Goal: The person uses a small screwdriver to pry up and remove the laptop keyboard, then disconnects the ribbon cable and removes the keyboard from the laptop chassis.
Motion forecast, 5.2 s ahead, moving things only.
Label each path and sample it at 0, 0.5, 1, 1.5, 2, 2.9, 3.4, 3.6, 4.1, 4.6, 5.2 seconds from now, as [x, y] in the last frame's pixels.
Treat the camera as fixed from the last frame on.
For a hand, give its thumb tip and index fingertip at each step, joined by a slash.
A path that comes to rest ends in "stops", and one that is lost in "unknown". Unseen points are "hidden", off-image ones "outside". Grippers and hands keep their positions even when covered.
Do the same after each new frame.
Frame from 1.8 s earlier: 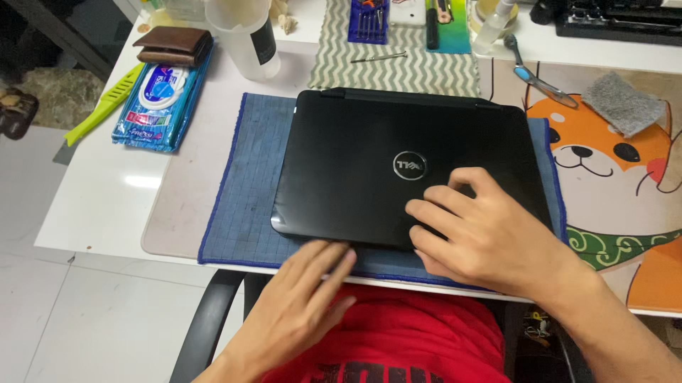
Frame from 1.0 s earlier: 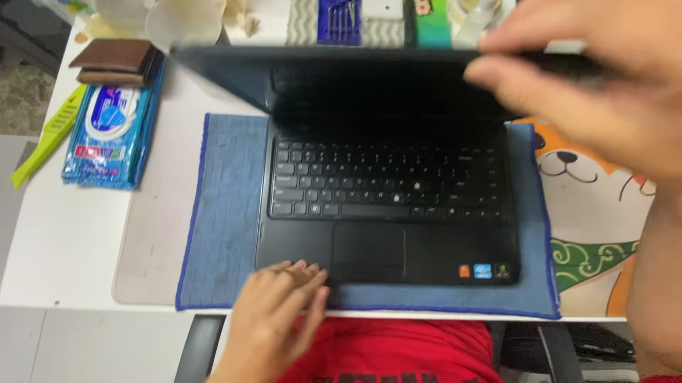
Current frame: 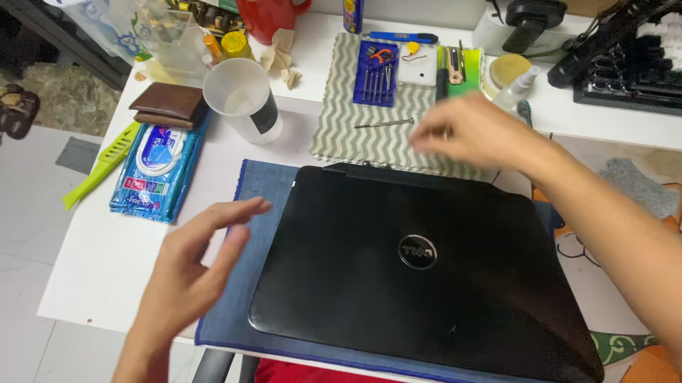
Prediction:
small silver screwdriver: [384, 124] [379, 131] [401, 54] [381, 52] [405, 89] [396, 333] [417, 107] [405, 95] [406, 19] [437, 111] [365, 320]
small silver flathead screwdriver: hidden hidden hidden hidden [405, 89] [396, 334] [417, 105] [405, 91] [408, 16] [437, 111] [365, 321]
left hand: [250, 240]/[269, 213] [321, 321]/[333, 282] [329, 306]/[339, 283] [323, 322]/[334, 303] [308, 357]/[329, 273] outside [346, 362]/[345, 355] [338, 344]/[336, 335] [313, 325]/[313, 317] [328, 362]/[332, 352] outside
right hand: [418, 155]/[413, 154] [377, 142]/[387, 138] [397, 69]/[391, 71] [371, 75]/[387, 66] [410, 75]/[413, 89] [386, 376]/[394, 331] [404, 125]/[413, 126] [402, 115]/[408, 121] [377, 44]/[382, 43] [434, 79]/[415, 90] [377, 354]/[374, 322]

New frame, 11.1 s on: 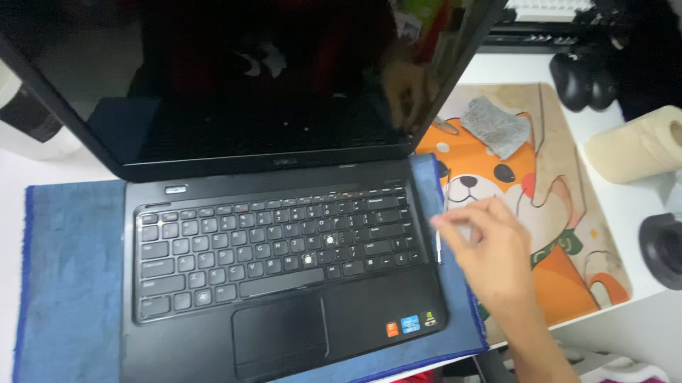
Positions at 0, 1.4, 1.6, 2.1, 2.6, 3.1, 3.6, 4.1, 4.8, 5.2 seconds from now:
small silver flathead screwdriver: hidden [322, 195] [231, 202] [175, 199] [168, 201] [158, 230] [194, 182] [280, 181] [282, 186] [264, 219]
left hand: [23, 312]/[24, 311] [96, 377]/outside [113, 307]/[112, 318] [136, 256]/[121, 231] [138, 254]/[124, 227] [117, 249]/[116, 240] [114, 249]/[101, 223] [114, 244]/[110, 222] [123, 242]/[114, 222] [126, 246]/[113, 224]
right hand: [439, 227]/[446, 223] [307, 202]/[305, 194] [208, 218]/[202, 216] [156, 210]/[149, 207] [147, 215]/[134, 211] [146, 231]/[128, 228] [169, 202]/[168, 197] [262, 195]/[261, 189] [261, 197]/[261, 193] [254, 212]/[243, 208]

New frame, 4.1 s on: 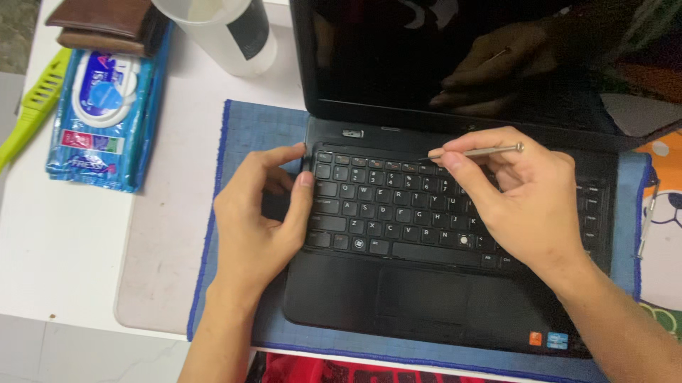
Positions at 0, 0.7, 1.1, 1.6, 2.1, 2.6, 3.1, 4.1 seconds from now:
small silver flathead screwdriver: [474, 152] [473, 158] [447, 190] [472, 152] [460, 170] [481, 159] [474, 156] [596, 165]
left hand: [303, 179]/[303, 157] [308, 178]/[303, 157] [309, 182]/[303, 158] [309, 181]/[303, 158] [310, 183]/[303, 158] [308, 183]/[302, 158] [307, 179]/[303, 156] [431, 224]/[427, 178]
right hand: [446, 163]/[448, 156] [443, 164]/[446, 160] [434, 179]/[431, 174] [442, 161]/[442, 159] [440, 165]/[437, 166] [453, 163]/[450, 162] [444, 162]/[445, 161] [563, 168]/[574, 164]

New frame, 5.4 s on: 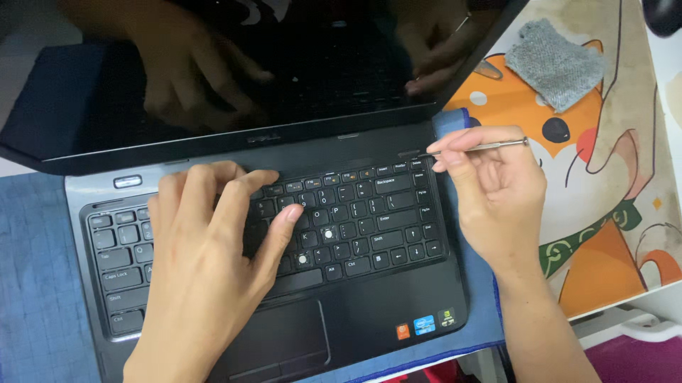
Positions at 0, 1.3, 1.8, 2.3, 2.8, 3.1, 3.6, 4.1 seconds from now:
small silver flathead screwdriver: [474, 148] [475, 154] [470, 152] [495, 167] [470, 160] [467, 164] [489, 161] [468, 161]
right hand: [450, 155]/[460, 154] [450, 155]/[456, 158] [442, 158]/[452, 159] [466, 157]/[481, 166] [447, 157]/[451, 164] [446, 157]/[446, 164] [461, 151]/[464, 158] [443, 155]/[453, 164]

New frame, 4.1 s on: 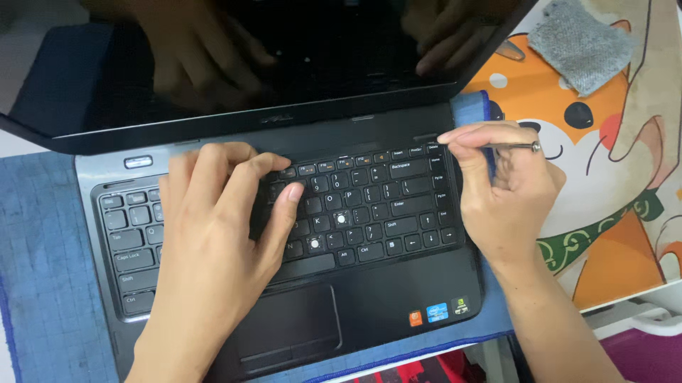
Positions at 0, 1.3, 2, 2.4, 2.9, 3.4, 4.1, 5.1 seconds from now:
small silver flathead screwdriver: [488, 146] [506, 145] [486, 146] [478, 164] [485, 154] [484, 144] [497, 133] hidden
left hand: [295, 194]/[282, 168] [304, 193]/[275, 168] [303, 194]/[277, 170] [304, 195]/[278, 170] [300, 192]/[275, 173] [303, 197]/[284, 167] [308, 174]/[299, 172] [75, 264]/[62, 234]
right hand: [460, 139]/[471, 148] [477, 136]/[485, 143] [460, 137]/[466, 145] [460, 142]/[448, 157] [458, 139]/[455, 151] [461, 134]/[463, 143] [465, 138]/[472, 140] [518, 129]/[500, 107]

